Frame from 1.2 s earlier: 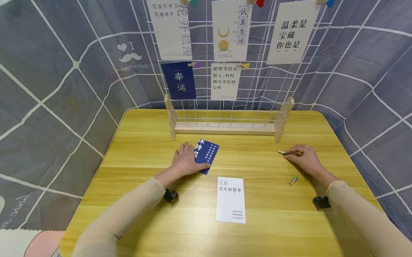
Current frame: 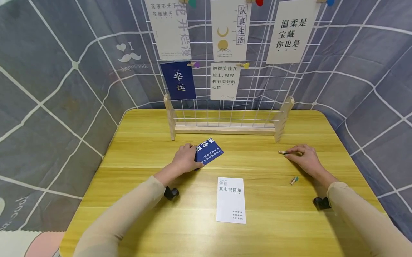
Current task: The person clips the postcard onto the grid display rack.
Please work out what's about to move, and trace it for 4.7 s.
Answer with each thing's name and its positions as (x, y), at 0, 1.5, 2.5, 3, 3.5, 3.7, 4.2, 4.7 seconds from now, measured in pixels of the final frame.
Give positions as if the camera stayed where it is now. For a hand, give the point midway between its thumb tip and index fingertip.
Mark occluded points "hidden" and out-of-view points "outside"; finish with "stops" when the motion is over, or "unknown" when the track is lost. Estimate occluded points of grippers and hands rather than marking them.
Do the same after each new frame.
navy blue postcard with white text: (207, 153) (209, 155) (226, 135) (241, 123) (253, 112) (257, 106) (265, 93) (267, 89)
wooden clip with dark green heart: (283, 152) (283, 151) (293, 124) (294, 101) (292, 88) (294, 82) (297, 75) (298, 72)
left hand: (197, 156) (198, 151) (213, 136) (226, 125) (238, 115) (241, 110) (248, 98) (252, 93)
right hand: (285, 154) (285, 152) (296, 126) (299, 102) (298, 88) (300, 82) (302, 73) (303, 71)

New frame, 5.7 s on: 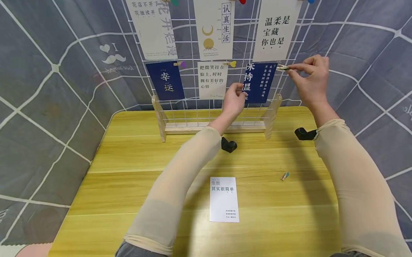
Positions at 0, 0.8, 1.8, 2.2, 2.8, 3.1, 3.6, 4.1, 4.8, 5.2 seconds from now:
left hand: (242, 88) (242, 87) (241, 86) (241, 86) (241, 87) (239, 88) (240, 94) (246, 104) (240, 121) (237, 136)
right hand: (288, 67) (286, 65) (283, 64) (282, 64) (283, 65) (285, 67) (287, 72) (285, 84) (278, 107) (273, 128)

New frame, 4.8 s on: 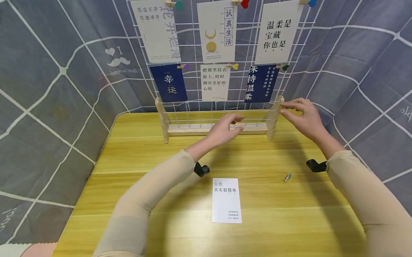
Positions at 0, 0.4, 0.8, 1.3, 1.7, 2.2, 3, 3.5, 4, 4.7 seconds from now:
white postcard with black text: (227, 201) (227, 201) (227, 201) (227, 201) (227, 201) (227, 200) (224, 196) (216, 182) (207, 167) (207, 167)
wooden clip with teal heart: (288, 178) (288, 178) (288, 178) (288, 178) (288, 178) (287, 177) (284, 175) (273, 168) (258, 157) (254, 156)
left hand: (242, 122) (240, 137) (238, 149) (229, 165) (225, 180) (223, 192) (220, 199) (212, 185) (204, 170) (197, 162)
right hand: (280, 108) (275, 130) (275, 141) (278, 157) (281, 167) (286, 176) (284, 175) (274, 168) (259, 157) (254, 154)

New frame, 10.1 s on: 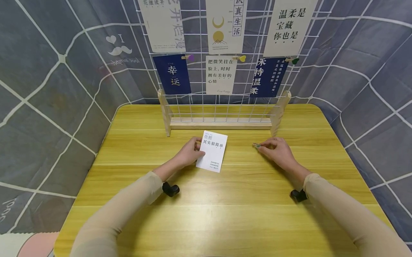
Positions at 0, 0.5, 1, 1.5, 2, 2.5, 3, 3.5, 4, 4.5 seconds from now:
white postcard with black text: (212, 151) (214, 141) (215, 130) (217, 122) (218, 118) (218, 116) (218, 114) (217, 111) stops
wooden clip with teal heart: (256, 146) (253, 132) (248, 121) (242, 113) (240, 108) (238, 105) (236, 102) (236, 100) stops
left hand: (202, 147) (202, 137) (204, 128) (205, 121) (206, 117) (206, 115) (206, 113) (204, 110) stops
right hand: (258, 147) (255, 133) (250, 123) (244, 114) (240, 109) (239, 107) (239, 102) (238, 100) (236, 99) (235, 98)

